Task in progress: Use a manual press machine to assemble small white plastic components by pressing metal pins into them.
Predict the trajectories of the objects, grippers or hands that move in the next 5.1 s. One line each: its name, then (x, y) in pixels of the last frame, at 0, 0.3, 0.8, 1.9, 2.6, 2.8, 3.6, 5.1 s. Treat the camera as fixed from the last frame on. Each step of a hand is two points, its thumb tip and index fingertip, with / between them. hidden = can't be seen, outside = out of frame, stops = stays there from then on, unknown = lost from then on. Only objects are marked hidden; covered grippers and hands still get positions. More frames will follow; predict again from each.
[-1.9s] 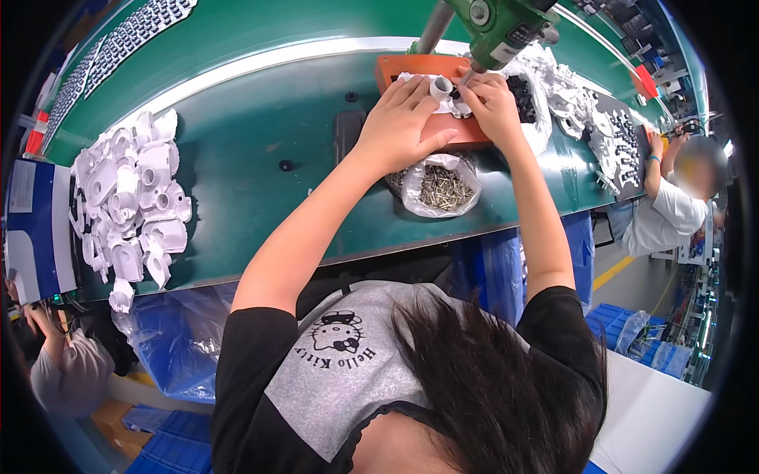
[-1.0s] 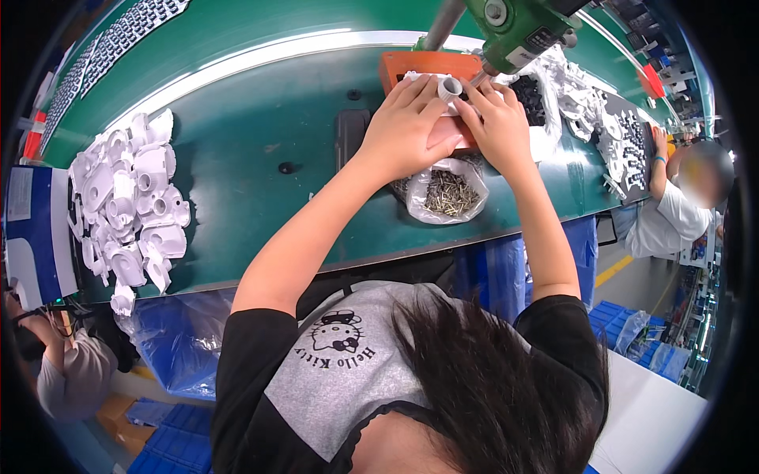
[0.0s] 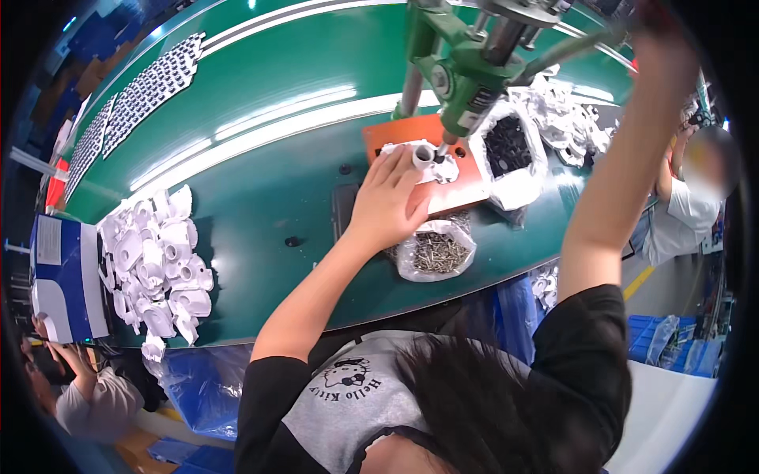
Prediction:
white plastic assembly: (420, 162) (413, 160) (408, 159) (299, 57) stops
press lever with red knob: (569, 50) (561, 169) (509, 24) hidden (487, 9) (487, 9) hidden hidden
white plastic bracket: hidden hidden hidden (587, 106) (534, 210) (482, 203) (389, 234) (415, 265)
white plastic cover with tube: hidden hidden hidden (163, 230) (173, 216) (247, 194) (379, 251) (413, 262)
left hand: (433, 201)/(429, 171) (418, 200)/(413, 170) (412, 169)/(413, 140) (182, 240)/(169, 228) (178, 224)/(171, 215) (245, 212)/(236, 195) (387, 266)/(375, 252) (398, 296)/(418, 292)
right hand: (682, 67)/(674, 69) (598, 302)/(577, 291) (542, 2)/outside (584, 105)/(592, 109) (554, 222)/(546, 205) (495, 220)/(494, 205) (404, 251)/(399, 211) (438, 231)/(403, 233)

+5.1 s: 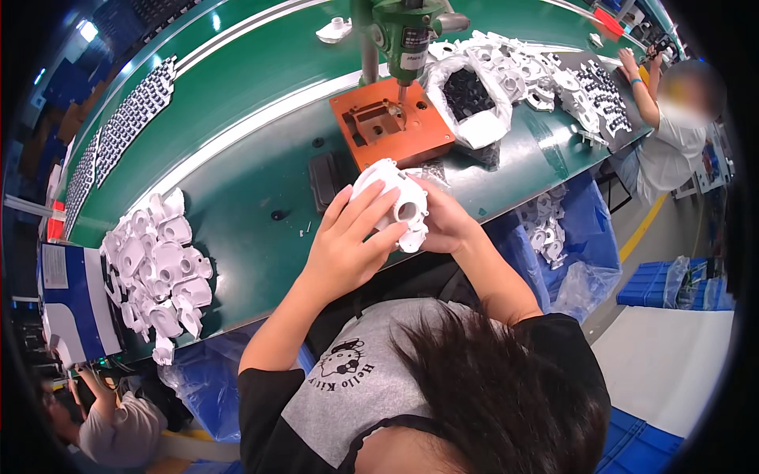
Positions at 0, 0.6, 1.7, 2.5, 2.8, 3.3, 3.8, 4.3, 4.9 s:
white plastic bracket: (394, 206) (381, 136) (387, 118) (381, 116) (381, 115) (384, 115) stops
white plastic cover with tube: (391, 204) (375, 135) (384, 115) stops
small black plastic piece: hidden hidden (469, 103) (401, 111) stops
small metal pin: hidden hidden hidden hidden hidden hidden hidden (408, 194) (427, 99)
left hand: (384, 240)/(397, 224) (360, 162)/(366, 148) (412, 159)/(392, 124) stops
right hand: (410, 173)/(378, 182) (464, 102)/(466, 97) (469, 104)/(468, 98) (407, 118)/(404, 109) (408, 128)/(406, 114) (414, 141)/(411, 128) (408, 193)/(413, 189) (412, 189)/(416, 185) (433, 107)/(426, 95)

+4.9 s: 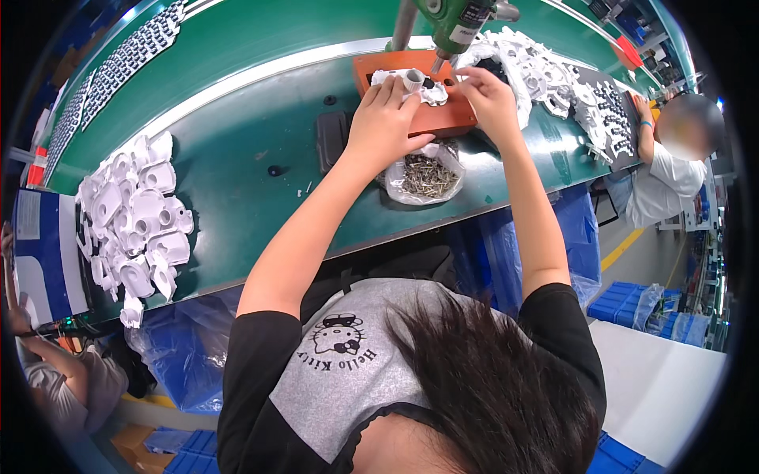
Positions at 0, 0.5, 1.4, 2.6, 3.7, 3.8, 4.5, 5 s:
white plastic bracket: (410, 87) (409, 85) (407, 84) (418, 70) (281, 32) (247, 25) stops
white plastic cover with tube: (412, 81) (411, 79) (411, 78) (417, 69) (278, 34) (250, 27) stops
white plastic bracket: hidden hidden hidden hidden (592, 122) (601, 140) (559, 159) (475, 167)
white plastic cover with tube: hidden hidden hidden hidden hidden hidden (165, 216) (144, 200)
small metal pin: (454, 78) (433, 76) (428, 82) hidden hidden hidden hidden hidden
left hand: (425, 133)/(415, 92) (425, 133)/(415, 92) (425, 136)/(416, 92) (423, 139)/(413, 95) (280, 44)/(257, 31) (259, 61)/(238, 47) (169, 218)/(162, 202) (158, 186)/(145, 184)
right hand: (459, 87)/(454, 74) (436, 73)/(439, 68) (433, 99)/(432, 85) (619, 171)/(598, 168) (584, 134)/(589, 121) (591, 150)/(597, 137) (582, 150)/(559, 142) (486, 146)/(474, 116)

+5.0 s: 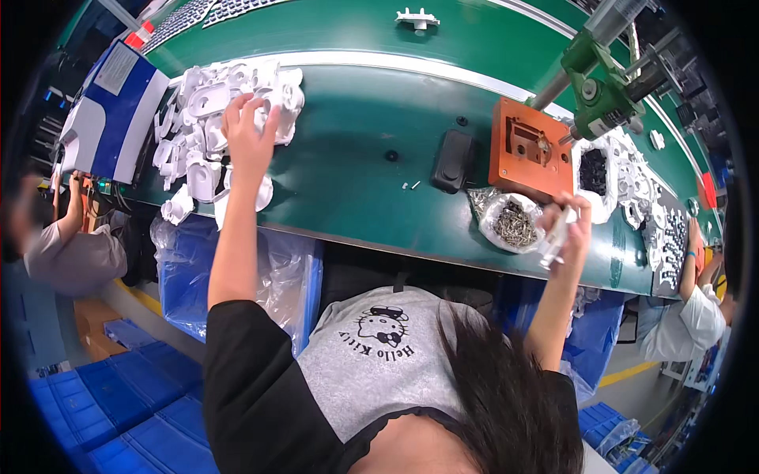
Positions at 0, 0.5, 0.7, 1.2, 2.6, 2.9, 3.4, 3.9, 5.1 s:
white plastic bracket: (557, 235) (480, 197) (485, 202) (537, 151) (532, 144) stops
white plastic cover with tube: (256, 116) (468, 197) (478, 194) (532, 141) stops
left hand: (277, 110)/(264, 103) (467, 173)/(475, 177) (470, 187)/(473, 183) (519, 160)/(525, 153) (524, 163)/(527, 151) (524, 163)/(527, 151) (526, 164)/(532, 148) (538, 171)/(545, 150) (537, 181)/(546, 146)
right hand: (573, 222)/(573, 193) (475, 193)/(492, 152) (499, 191)/(495, 168) (582, 176)/(584, 168) (553, 149)/(550, 148) (550, 146)/(548, 144) (553, 148)/(553, 146) (528, 219)/(532, 215) (514, 211)/(518, 209)

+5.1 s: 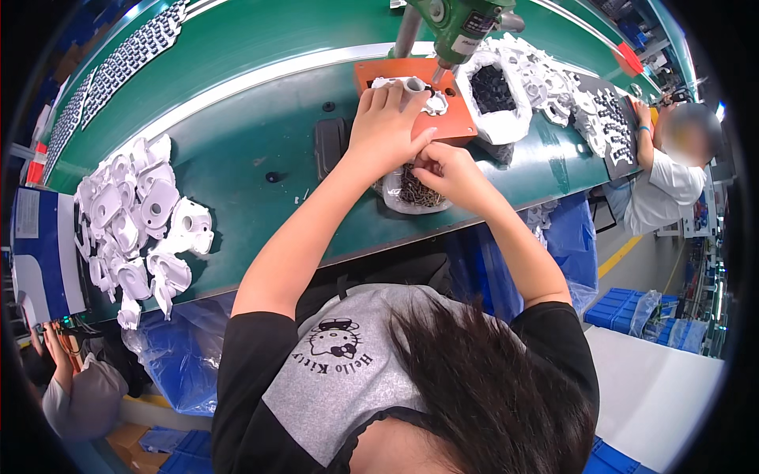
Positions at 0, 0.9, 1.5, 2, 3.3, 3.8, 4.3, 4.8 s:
press lever with red knob: hidden hidden hidden hidden hidden hidden (544, 6) (547, 98)
white plastic bracket: (412, 96) (411, 94) (410, 93) (411, 94) (410, 94) (396, 89) (414, 91) (415, 94)
white plastic cover with tube: (413, 90) (412, 89) (411, 88) (412, 88) (411, 88) (397, 85) (415, 86) (416, 89)
small metal pin: (413, 169) (429, 85) (430, 85) (432, 85) (432, 89) hidden hidden hidden
left hand: (431, 130)/(426, 90) (430, 130)/(420, 98) (429, 129)/(419, 97) (429, 130)/(420, 96) (431, 131)/(421, 98) (415, 131)/(404, 97) (428, 132)/(415, 103) (426, 133)/(412, 100)
right hand: (420, 171)/(423, 167) (430, 81)/(441, 65) (434, 84)/(443, 66) (437, 85)/(447, 66) (439, 116)/(445, 81) outside unknown

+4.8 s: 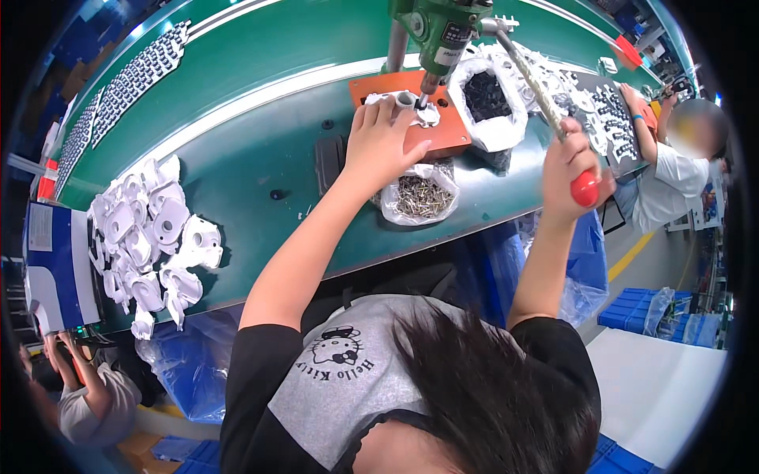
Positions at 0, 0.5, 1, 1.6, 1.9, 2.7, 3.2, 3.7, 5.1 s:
press lever with red knob: (540, 101) (499, 20) hidden hidden hidden hidden hidden hidden hidden
white plastic bracket: (403, 108) (417, 109) (382, 96) (202, 95) (235, 92) stops
white plastic cover with tube: (404, 103) (413, 104) (384, 91) (202, 95) (236, 93) stops
white plastic bracket: hidden hidden (544, 96) (552, 96) (565, 127) (360, 201) (361, 200) (369, 186) (412, 107)
white plastic cover with tube: (202, 242) (202, 242) (202, 242) (195, 242) (192, 243) (323, 197) (332, 193) (353, 186) (404, 99)
left hand: (424, 144)/(409, 112) (413, 120)/(397, 83) (378, 97)/(369, 73) (247, 108)/(229, 89) (211, 242)/(198, 227) (330, 181)/(356, 182) (327, 176)/(355, 173) (329, 172)/(348, 163) (398, 119)/(394, 116)
right hand: (613, 173)/(574, 175) outside (533, 97)/(548, 91) (559, 102)/(565, 98) (576, 132)/(570, 116) (357, 200)/(350, 152) (363, 192)/(362, 153) (364, 185)/(384, 139) (492, 90)/(493, 83)

